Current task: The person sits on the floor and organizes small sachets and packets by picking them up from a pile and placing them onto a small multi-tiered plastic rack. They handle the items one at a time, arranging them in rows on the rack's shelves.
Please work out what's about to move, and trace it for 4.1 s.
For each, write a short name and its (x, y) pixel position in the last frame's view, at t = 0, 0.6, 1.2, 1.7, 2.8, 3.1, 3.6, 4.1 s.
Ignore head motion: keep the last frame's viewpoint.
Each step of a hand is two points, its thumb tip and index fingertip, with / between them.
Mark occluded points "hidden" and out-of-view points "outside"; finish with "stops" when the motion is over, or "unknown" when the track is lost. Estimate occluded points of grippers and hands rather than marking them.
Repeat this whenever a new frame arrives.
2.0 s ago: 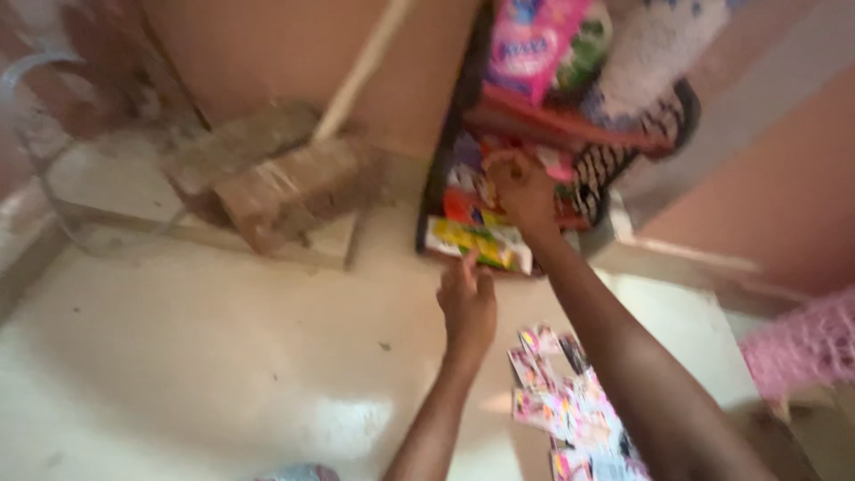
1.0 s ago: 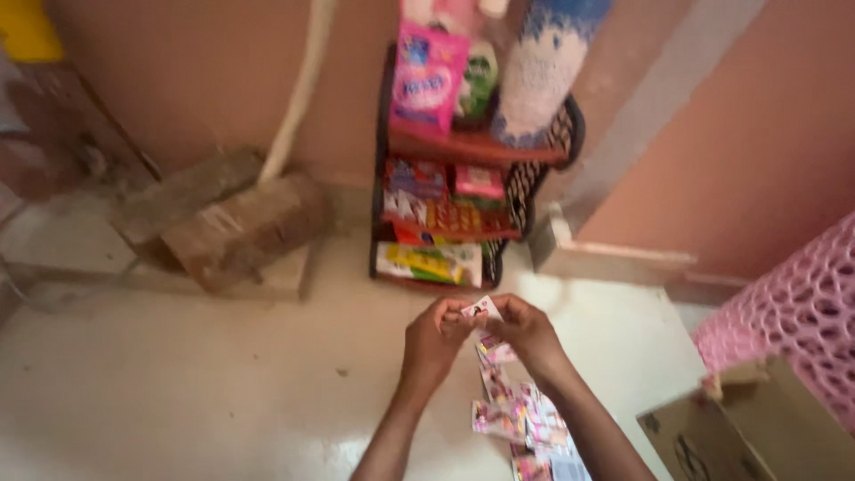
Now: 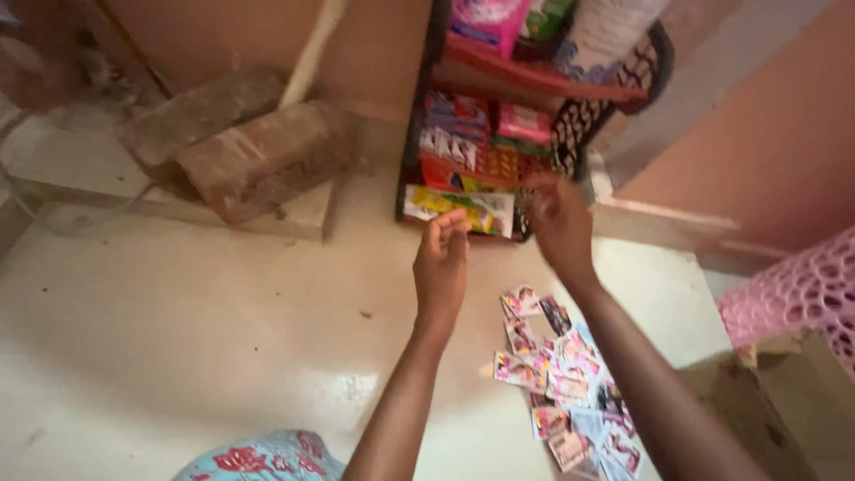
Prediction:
pink and white sachet: (521, 335) (560, 312) (516, 177) (472, 155) (472, 155) (472, 155) hidden hidden
pink and white sachet: hidden hidden hidden hidden (505, 256) (509, 162) (487, 158) (487, 158)
left hand: (463, 225)/(462, 214) (503, 269)/(499, 263) (474, 234)/(465, 222) (470, 234)/(458, 222) (504, 260)/(497, 260) (479, 235)/(466, 210) (482, 238)/(467, 213) (487, 233)/(483, 221)
right hand: (535, 201)/(536, 194) (546, 320)/(548, 320) (531, 181)/(534, 190) (507, 158)/(521, 154) (517, 254)/(516, 242) (533, 165)/(529, 169) (514, 160)/(522, 152) (513, 297)/(522, 278)

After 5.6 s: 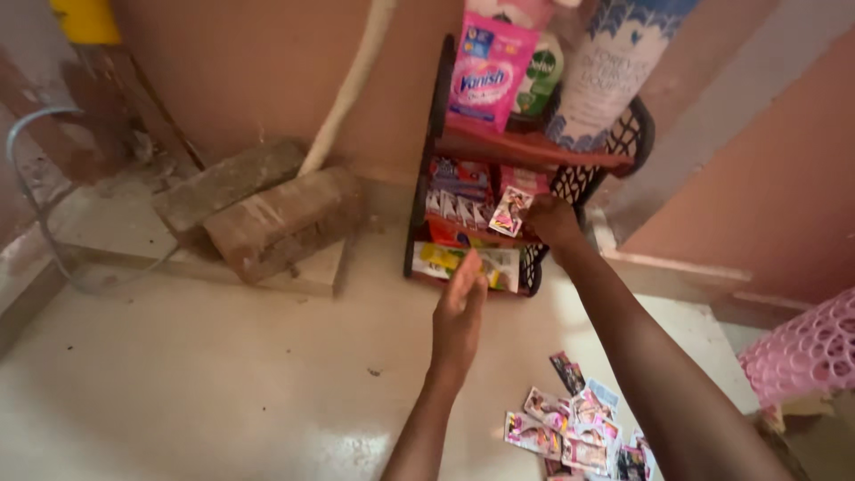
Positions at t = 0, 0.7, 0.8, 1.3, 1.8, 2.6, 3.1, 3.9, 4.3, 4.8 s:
pink and white sachet: (546, 408) (544, 400) (551, 401) (549, 306) (530, 264) (518, 224) (518, 224) (518, 224) hidden hidden
pink and white sachet: hidden hidden hidden (546, 403) (546, 403) (546, 403) (544, 396) (533, 295) (532, 215) (518, 226)
left hand: (481, 280)/(469, 254) (517, 313)/(517, 285) (523, 315)/(524, 290) (532, 308)/(530, 304) (499, 292)/(488, 272) (484, 283)/(473, 265) (512, 297)/(509, 286) (520, 295)/(518, 298) (477, 283)/(476, 270) (479, 280)/(478, 269)
right hand: (517, 217)/(528, 221) (546, 410)/(556, 399) (552, 413)/(562, 402) (550, 310)/(548, 305) (549, 264)/(539, 269) (536, 308)/(539, 304) (546, 401)/(551, 400) (555, 319)/(547, 305) (537, 220)/(541, 220) (538, 301)/(546, 289)

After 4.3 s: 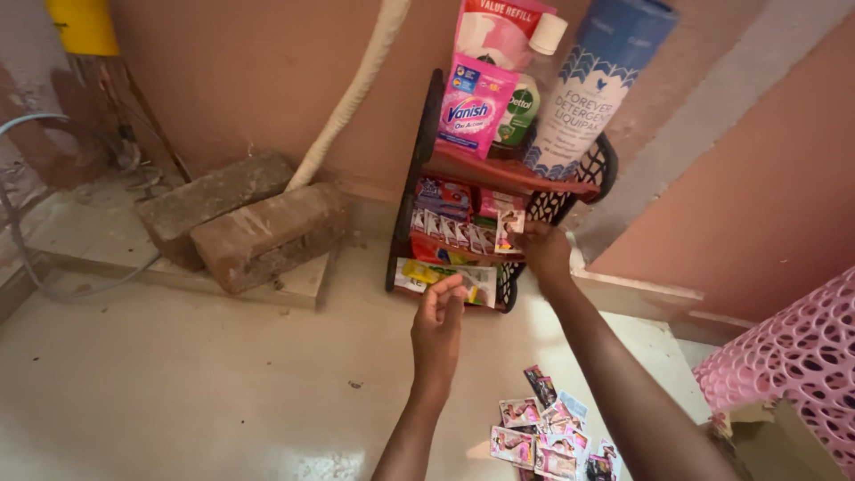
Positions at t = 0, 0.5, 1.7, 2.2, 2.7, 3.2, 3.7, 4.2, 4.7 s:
pink and white sachet: (513, 446) (513, 446) (522, 232) (514, 242) (514, 242) (514, 242) hidden hidden hidden
pink and white sachet: (518, 412) (518, 412) (518, 412) (518, 412) (532, 395) (510, 323) (478, 227) (462, 222) (462, 222)
pink and white sachet: hidden hidden hidden hidden hidden hidden (553, 411) (553, 411) (567, 398)
left hand: (460, 290)/(458, 280) (461, 289)/(460, 279) (475, 299)/(470, 289) (469, 297)/(467, 289) (486, 307)/(482, 301) (500, 316)/(493, 311) (459, 295)/(454, 289) (493, 316)/(491, 310) (516, 359)/(517, 362)
right hand: (513, 235)/(517, 235) (513, 310)/(521, 299) (531, 240)/(530, 239) (532, 273)/(536, 264) (523, 391)/(529, 386) (522, 326)/(515, 320) (484, 223)/(487, 217) (533, 360)/(529, 345) (567, 422)/(559, 413)

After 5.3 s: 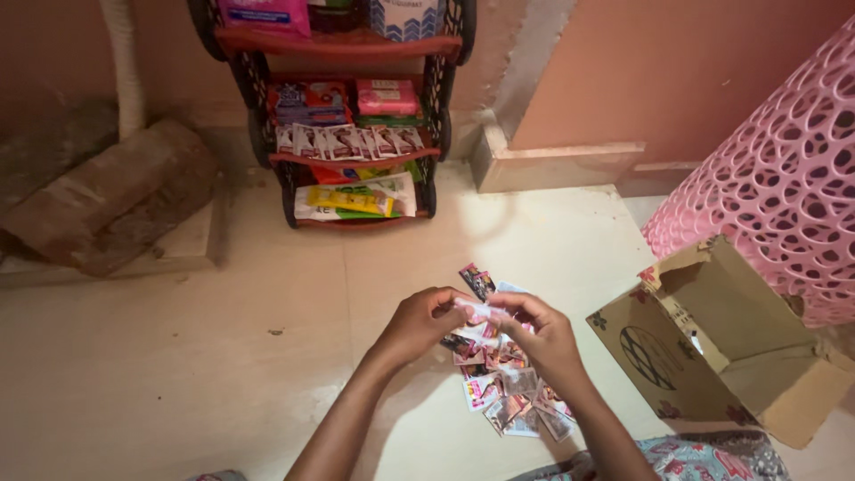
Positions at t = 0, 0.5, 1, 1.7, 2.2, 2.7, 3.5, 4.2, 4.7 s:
pink and white sachet: (480, 311) (426, 184) (419, 151) (412, 139) hidden hidden hidden hidden hidden
pink and white sachet: hidden hidden (462, 340) (483, 316) (461, 300) (329, 125) (289, 140) stops
pink and white sachet: hidden hidden hidden hidden hidden hidden (482, 322) (478, 293) (473, 290)
left hand: (469, 312)/(473, 307) (382, 244)/(377, 227) (361, 236)/(369, 220) (410, 253)/(412, 245) (459, 302)/(450, 297) (328, 230)/(339, 224) (367, 234)/(373, 227) (420, 272)/(421, 268) (426, 277)/(428, 273)
right hand: (497, 322)/(494, 304) (464, 208)/(458, 195) (432, 160)/(448, 152) (509, 335)/(508, 321) (478, 301)/(484, 279) (357, 129)/(367, 119) (422, 258)/(426, 250) (505, 307)/(511, 302) (489, 303)/(484, 287)

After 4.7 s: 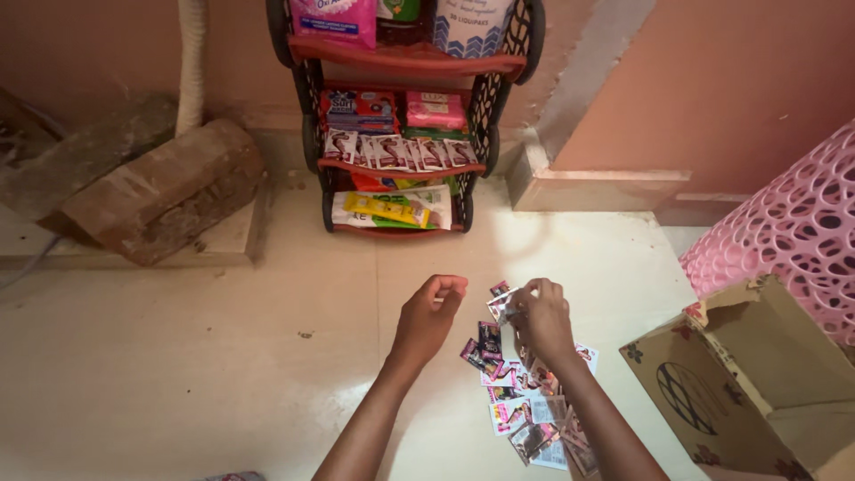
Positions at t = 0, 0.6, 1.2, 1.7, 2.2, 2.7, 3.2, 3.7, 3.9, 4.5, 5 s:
pink and white sachet: (505, 306) (502, 292) (410, 136) (384, 155) (384, 155) (384, 155) (384, 155) hidden hidden hidden hidden
pink and white sachet: hidden (505, 316) (505, 316) (505, 316) (509, 312) (525, 297) (459, 260) (413, 230) (422, 201) (463, 151) (463, 151)
left hand: (461, 289)/(462, 285) (486, 291)/(485, 288) (385, 239)/(385, 229) (384, 239)/(387, 234) (441, 265)/(442, 257) (452, 277)/(453, 270) (453, 267)/(453, 272) (391, 246)/(395, 241) (379, 240)/(383, 234) (384, 237)/(388, 228) (433, 264)/(434, 256)
right hand: (519, 319)/(515, 303) (545, 297)/(531, 273) (428, 134)/(422, 126) (414, 155)/(428, 140) (503, 347)/(505, 315) (527, 305)/(528, 301) (503, 256)/(498, 234) (428, 216)/(424, 194) (438, 191)/(431, 180) (496, 159)/(499, 150) (547, 329)/(556, 314)

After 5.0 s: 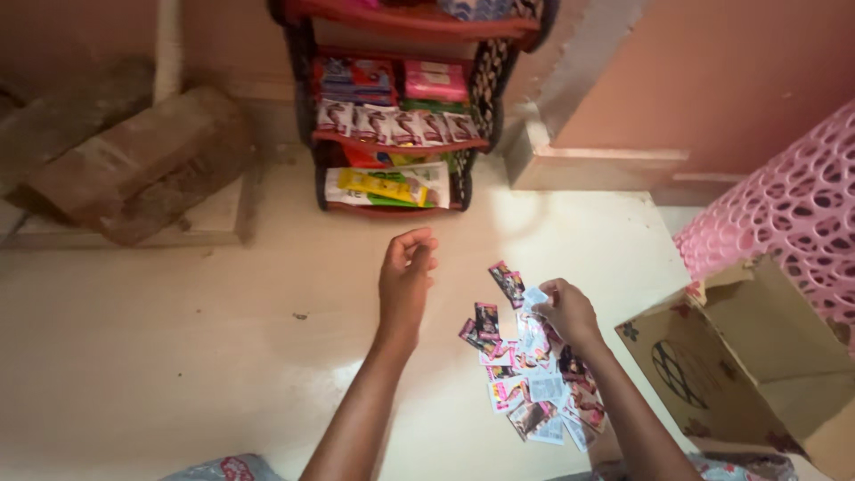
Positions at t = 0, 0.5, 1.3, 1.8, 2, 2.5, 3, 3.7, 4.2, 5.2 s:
pink and white sachet: (533, 318) (527, 325) (479, 259) (421, 124) (423, 135) (424, 131) (424, 131) hidden hidden hidden
pink and white sachet: hidden hidden hidden hidden hidden (554, 348) (536, 309) (440, 126) (448, 126) (448, 126)
left hand: (427, 243)/(427, 235) (434, 257)/(436, 251) (457, 257)/(463, 256) (375, 218)/(389, 214) (378, 222)/(391, 217) (428, 236)/(434, 232) (502, 306)/(505, 298) (393, 217)/(390, 208) (444, 235)/(448, 227) (484, 287)/(487, 281)
right hand: (536, 309)/(545, 295) (524, 330)/(530, 314) (501, 278)/(505, 256) (432, 128)/(449, 116) (435, 136)/(447, 133) (550, 342)/(544, 328) (528, 321)/(531, 314) (446, 127)/(443, 115) (511, 244)/(511, 228) (525, 356)/(530, 340)

